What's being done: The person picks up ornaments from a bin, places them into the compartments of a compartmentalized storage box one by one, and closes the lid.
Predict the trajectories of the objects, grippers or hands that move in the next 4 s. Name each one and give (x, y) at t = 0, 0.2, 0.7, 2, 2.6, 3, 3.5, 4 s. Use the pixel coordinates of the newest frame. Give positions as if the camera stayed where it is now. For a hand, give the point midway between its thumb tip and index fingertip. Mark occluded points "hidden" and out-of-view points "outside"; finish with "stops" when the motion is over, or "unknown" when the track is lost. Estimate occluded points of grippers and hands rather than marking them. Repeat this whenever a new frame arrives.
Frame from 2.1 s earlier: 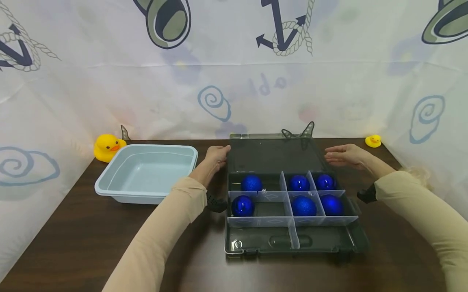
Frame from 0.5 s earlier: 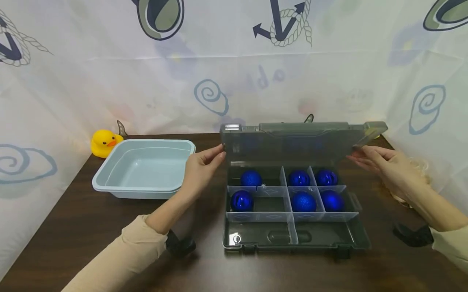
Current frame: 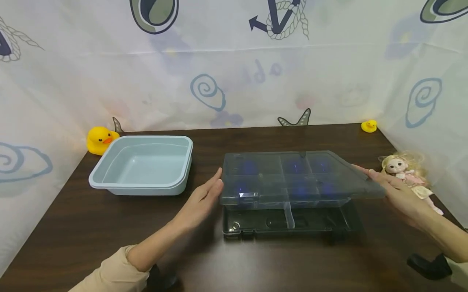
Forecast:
gray compartment storage box with hinged lid: (291, 191) (290, 185) (285, 179) stops
left hand: (217, 175) (220, 179) (222, 181) stops
right hand: (352, 171) (345, 174) (336, 176) (333, 176) (306, 185) (251, 221) (246, 221) (246, 221)

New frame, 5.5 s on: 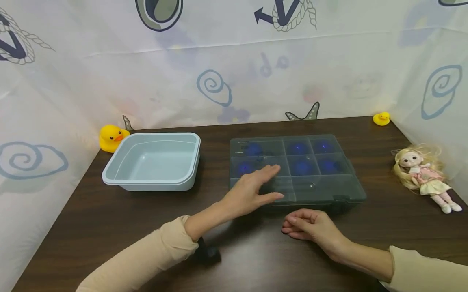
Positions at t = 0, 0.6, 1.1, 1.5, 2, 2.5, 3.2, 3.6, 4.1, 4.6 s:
left hand: (273, 181) (320, 196) unknown
right hand: (281, 220) (329, 220) (331, 217) (333, 215) (332, 208) (327, 199) (322, 125) unknown

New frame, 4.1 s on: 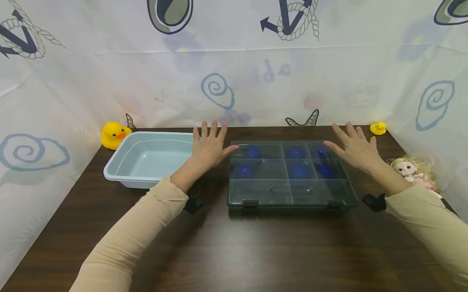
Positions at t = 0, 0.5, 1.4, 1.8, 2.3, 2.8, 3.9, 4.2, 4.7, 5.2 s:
gray compartment storage box with hinged lid: (290, 175) (289, 175) (285, 167) stops
left hand: (226, 134) (226, 183) (232, 181) stops
right hand: (323, 133) (338, 195) (318, 199) (322, 196) (328, 191) (332, 196) (327, 184) (326, 192) stops

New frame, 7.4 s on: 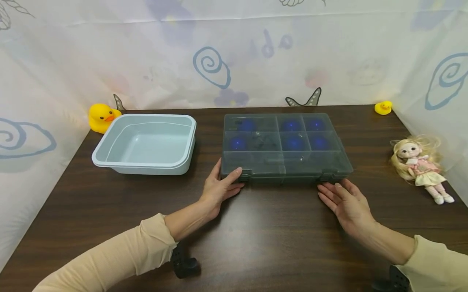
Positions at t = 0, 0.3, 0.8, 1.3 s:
right hand: (334, 180) (335, 180) (335, 180) (345, 160)

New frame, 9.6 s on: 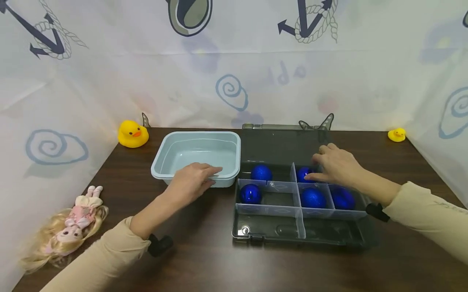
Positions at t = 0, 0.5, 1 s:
shiny blue ball ornament: (251, 194) (263, 195) (268, 191)
shiny blue ball ornament: (306, 174) (307, 175) (299, 154)
left hand: (213, 176) (249, 199) (258, 193)
right hand: (304, 173) (304, 173) (287, 150)

